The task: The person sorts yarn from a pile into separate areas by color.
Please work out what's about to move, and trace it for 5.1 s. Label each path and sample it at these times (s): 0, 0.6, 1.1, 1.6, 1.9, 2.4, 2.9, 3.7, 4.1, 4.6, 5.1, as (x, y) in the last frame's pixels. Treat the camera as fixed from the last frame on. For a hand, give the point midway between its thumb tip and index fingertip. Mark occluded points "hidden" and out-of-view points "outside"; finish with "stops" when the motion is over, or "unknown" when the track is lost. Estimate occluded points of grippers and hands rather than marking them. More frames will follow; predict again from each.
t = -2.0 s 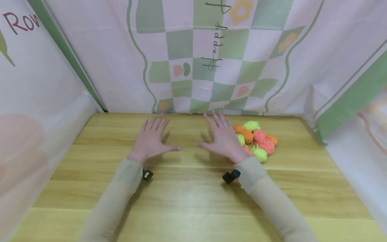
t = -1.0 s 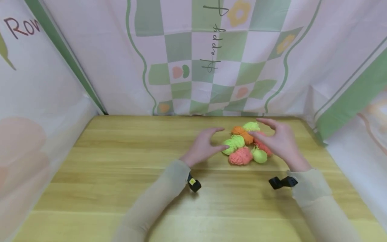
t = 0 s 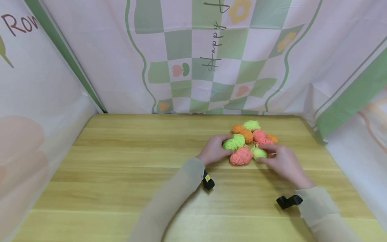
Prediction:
neon green yarn bundle: (234, 143) (232, 141) (214, 128) (179, 119) (157, 117) (139, 131) stops
small neon green yarn ball: (259, 154) (259, 154) (259, 154) (259, 154) (259, 154) (259, 150) (261, 139) (227, 124) (196, 129) (169, 131) (155, 135)
left hand: (242, 144) (239, 141) (221, 129) (186, 120) (165, 120) (146, 131) (145, 135) stops
right hand: (265, 153) (265, 155) (265, 155) (265, 155) (265, 155) (266, 152) (269, 138) (237, 125) (205, 130) (178, 131) (163, 135)

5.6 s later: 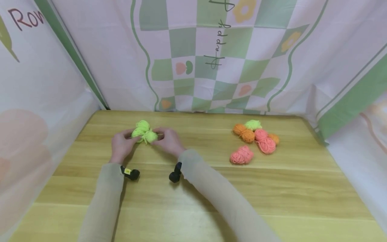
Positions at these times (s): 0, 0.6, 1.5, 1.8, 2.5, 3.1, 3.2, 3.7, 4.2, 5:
neon green yarn bundle: (253, 124) (253, 124) (253, 124) (253, 124) (253, 124) (253, 124) (253, 124) (252, 125) (252, 125) (254, 112)
right hand: (160, 137) (166, 129) (216, 97) (237, 96) (267, 110) (263, 122) (263, 123) (262, 125) (261, 125) (265, 111)

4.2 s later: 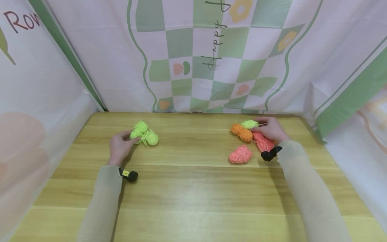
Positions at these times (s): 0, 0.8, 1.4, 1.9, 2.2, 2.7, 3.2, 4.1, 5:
neon green yarn bundle: (250, 124) (251, 111) (239, 105) (223, 110) (212, 118) (196, 129) (183, 133) (168, 124) (154, 131)
right hand: (259, 124) (263, 110) (252, 104) (235, 110) (224, 118) (208, 129) (195, 133) (180, 124) (168, 132)

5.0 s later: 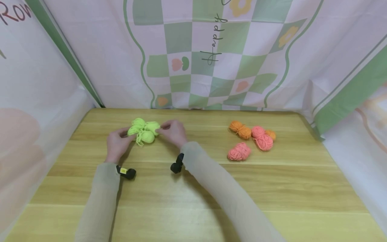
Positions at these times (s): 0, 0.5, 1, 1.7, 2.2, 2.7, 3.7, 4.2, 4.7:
left hand: (142, 131) (142, 131) (142, 131) (142, 131) (142, 131) (142, 131) (142, 132) (142, 132) (146, 123)
right hand: (166, 129) (169, 123) (177, 110) (190, 105) (200, 107) (213, 110) (242, 122) (256, 126) (272, 130)

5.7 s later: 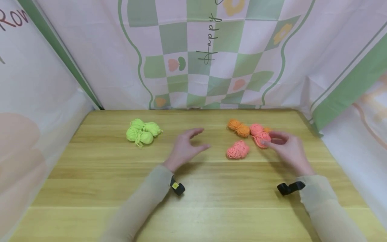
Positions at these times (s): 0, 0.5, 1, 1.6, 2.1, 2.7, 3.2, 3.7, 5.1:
coral pink yarn bundle: (238, 150) (238, 150) (239, 149) (236, 146) (220, 133) (196, 125) (184, 128) stops
coral pink yarn skein: (260, 136) (260, 136) (260, 135) (259, 136) (259, 136) (259, 136) (259, 136) (259, 136) (261, 122)
left hand: (215, 137) (244, 148) (249, 148) (245, 145) (230, 131) (206, 124) (195, 127) (193, 129) (193, 130)
right hand: (274, 137) (273, 139) (271, 139) (272, 139) (272, 139) (272, 139) (272, 139) (272, 139) (275, 126)

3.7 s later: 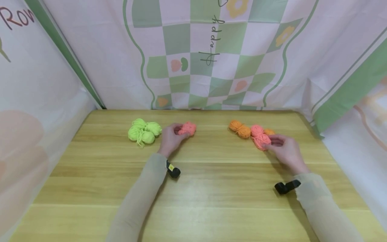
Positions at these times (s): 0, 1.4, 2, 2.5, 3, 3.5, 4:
coral pink yarn skein: (261, 137) (262, 123) (256, 123) (243, 121) (230, 125) (211, 136) (202, 138)
right hand: (273, 141) (276, 128) (270, 127) (258, 126) (243, 129) (224, 139) (213, 141)

